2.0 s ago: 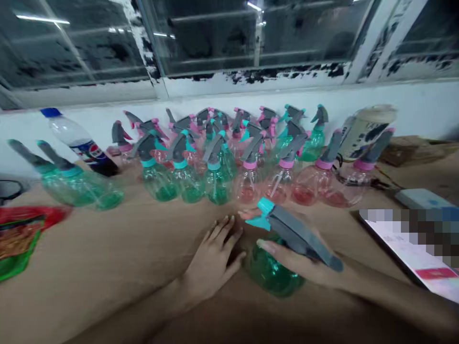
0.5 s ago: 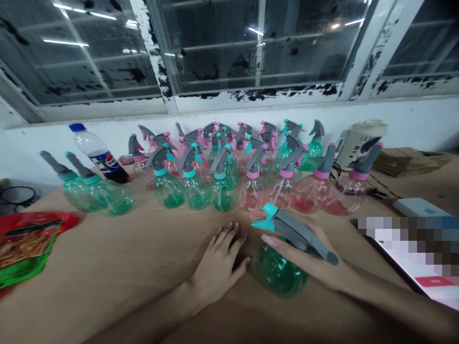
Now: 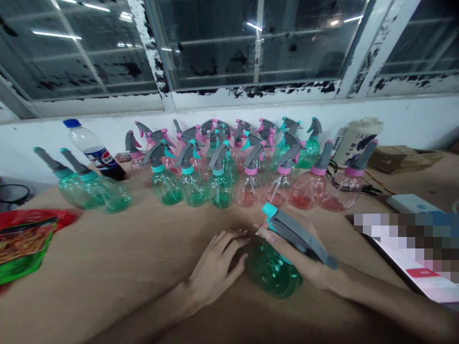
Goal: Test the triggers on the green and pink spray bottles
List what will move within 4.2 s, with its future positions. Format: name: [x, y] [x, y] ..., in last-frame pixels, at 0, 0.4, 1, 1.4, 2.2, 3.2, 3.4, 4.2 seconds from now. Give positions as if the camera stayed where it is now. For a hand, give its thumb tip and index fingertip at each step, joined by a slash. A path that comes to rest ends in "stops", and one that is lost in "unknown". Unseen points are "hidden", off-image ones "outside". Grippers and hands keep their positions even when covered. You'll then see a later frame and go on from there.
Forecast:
green spray bottle with grey and teal trigger: [278, 258] [214, 278] [99, 252] [120, 204] [122, 187] stops
green spray bottle with grey and teal trigger: [164, 181] [164, 181] [164, 181] [164, 181] [164, 181] [157, 201] [169, 213] [245, 286]
left hand: [243, 256]/[251, 243] [230, 309]/[220, 251] [143, 256]/[128, 231] [134, 213]/[121, 199] [134, 197]/[115, 179] [164, 199]/[140, 195] unknown
right hand: [264, 234]/[263, 238] [206, 262]/[204, 230] [107, 259]/[124, 211] [172, 260]/[175, 239] [230, 230]/[238, 230] [265, 279]/[269, 275] [272, 281]/[273, 271] [241, 275]/[252, 201]

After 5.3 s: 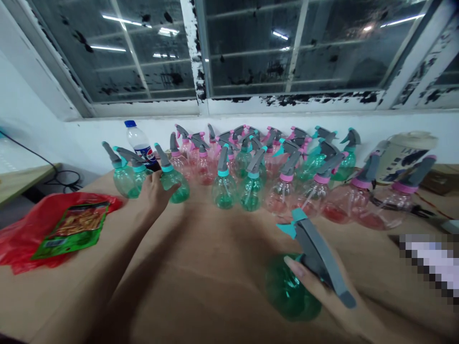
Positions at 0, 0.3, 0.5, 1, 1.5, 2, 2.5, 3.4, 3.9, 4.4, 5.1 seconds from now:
green spray bottle with grey and teal trigger: [297, 275] [300, 271] [303, 262] [310, 245] [314, 243] [312, 245] [311, 247] [315, 241] [317, 242] [319, 244] [315, 243]
left hand: [179, 183]/[164, 171] [177, 189]/[159, 176] [193, 215]/[184, 203] [273, 265]/[274, 240] [272, 265]/[278, 239] [273, 268]/[283, 246] [272, 266]/[282, 239] [270, 258]/[273, 235] [268, 253]/[270, 232] stops
right hand: [288, 260]/[288, 215] [290, 250]/[277, 221] [296, 244]/[284, 220] [306, 234]/[293, 212] [303, 228]/[294, 207] [303, 227]/[291, 206] [299, 229]/[289, 207] [302, 224]/[290, 208] [303, 223]/[293, 210] [304, 220]/[304, 224] [304, 226]/[297, 217]

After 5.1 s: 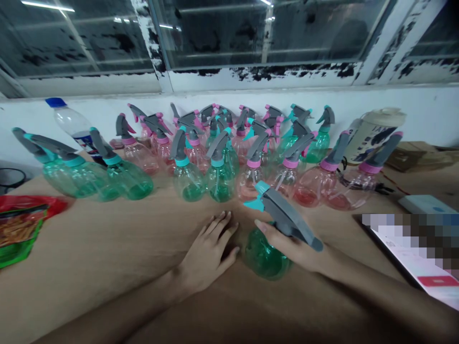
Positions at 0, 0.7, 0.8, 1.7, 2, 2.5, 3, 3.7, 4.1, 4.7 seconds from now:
green spray bottle with grey and teal trigger: [271, 242] [273, 243] [272, 245] [271, 249] [274, 249] [269, 244] [269, 244] [241, 247] [199, 268] [140, 197]
left hand: [236, 248]/[238, 225] [235, 248]/[237, 224] [235, 248]/[237, 224] [235, 249]/[237, 226] [234, 248]/[237, 225] [234, 249]/[237, 227] [235, 249]/[237, 225] [248, 284]/[239, 226] [224, 281]/[214, 230] [151, 214]/[139, 185]
right hand: [260, 224]/[254, 215] [255, 227]/[246, 205] [256, 226]/[248, 207] [258, 225]/[253, 221] [256, 224]/[249, 213] [256, 228]/[244, 202] [252, 228]/[253, 224] [228, 248]/[234, 203] [197, 263]/[211, 193] [216, 255]/[222, 226]

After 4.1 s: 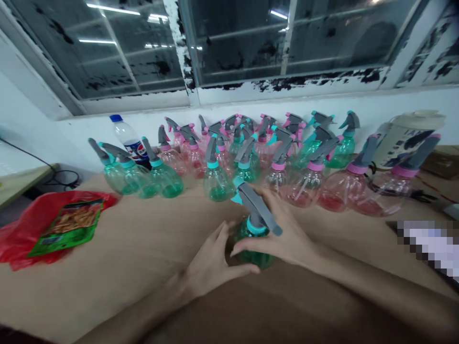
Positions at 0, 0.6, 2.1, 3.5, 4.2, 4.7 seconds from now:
green spray bottle with grey and teal trigger: [255, 235] [184, 191] [186, 176] [193, 171] stops
green spray bottle with grey and teal trigger: [215, 177] [215, 177] [214, 177] [315, 257] [316, 250] [312, 236]
left hand: [255, 270]/[243, 224] [186, 207]/[176, 182] [192, 198]/[179, 176] [334, 314]/[304, 239] [280, 263]/[275, 225] [267, 246]/[267, 227]
right hand: [235, 246]/[245, 188] [248, 245]/[250, 220] [202, 175]/[216, 165] [313, 261]/[296, 211] [312, 231]/[302, 218] [306, 215]/[308, 219]

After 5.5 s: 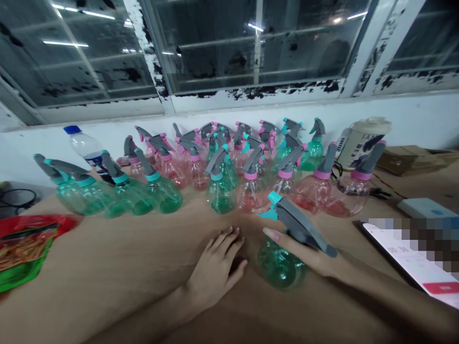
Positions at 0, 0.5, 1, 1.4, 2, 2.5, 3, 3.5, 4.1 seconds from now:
green spray bottle with grey and teal trigger: [283, 251] [288, 261] [287, 261] [289, 257] [291, 251] [297, 257] [292, 239] [291, 240] [293, 244]
right hand: [269, 231]/[262, 217] [271, 237]/[271, 236] [271, 241]/[258, 219] [272, 235]/[265, 220] [274, 229]/[268, 218] [275, 251]/[272, 232] [277, 221]/[282, 219] [275, 217]/[282, 221] [276, 225]/[279, 209]

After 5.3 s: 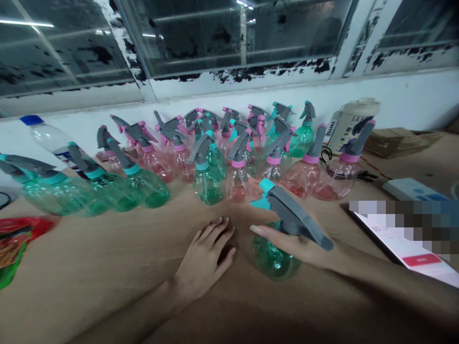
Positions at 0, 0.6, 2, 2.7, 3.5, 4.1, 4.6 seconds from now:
green spray bottle with grey and teal trigger: hidden [281, 246] [170, 191] [172, 181] stops
green spray bottle with grey and teal trigger: [207, 179] [207, 179] [207, 179] [204, 181] [229, 247] [270, 239] [277, 237]
left hand: [230, 249]/[236, 231] [242, 263]/[245, 240] [182, 207]/[158, 186] [183, 193]/[162, 176] [227, 283]/[220, 226] [287, 280]/[260, 229] [260, 276]/[246, 221]

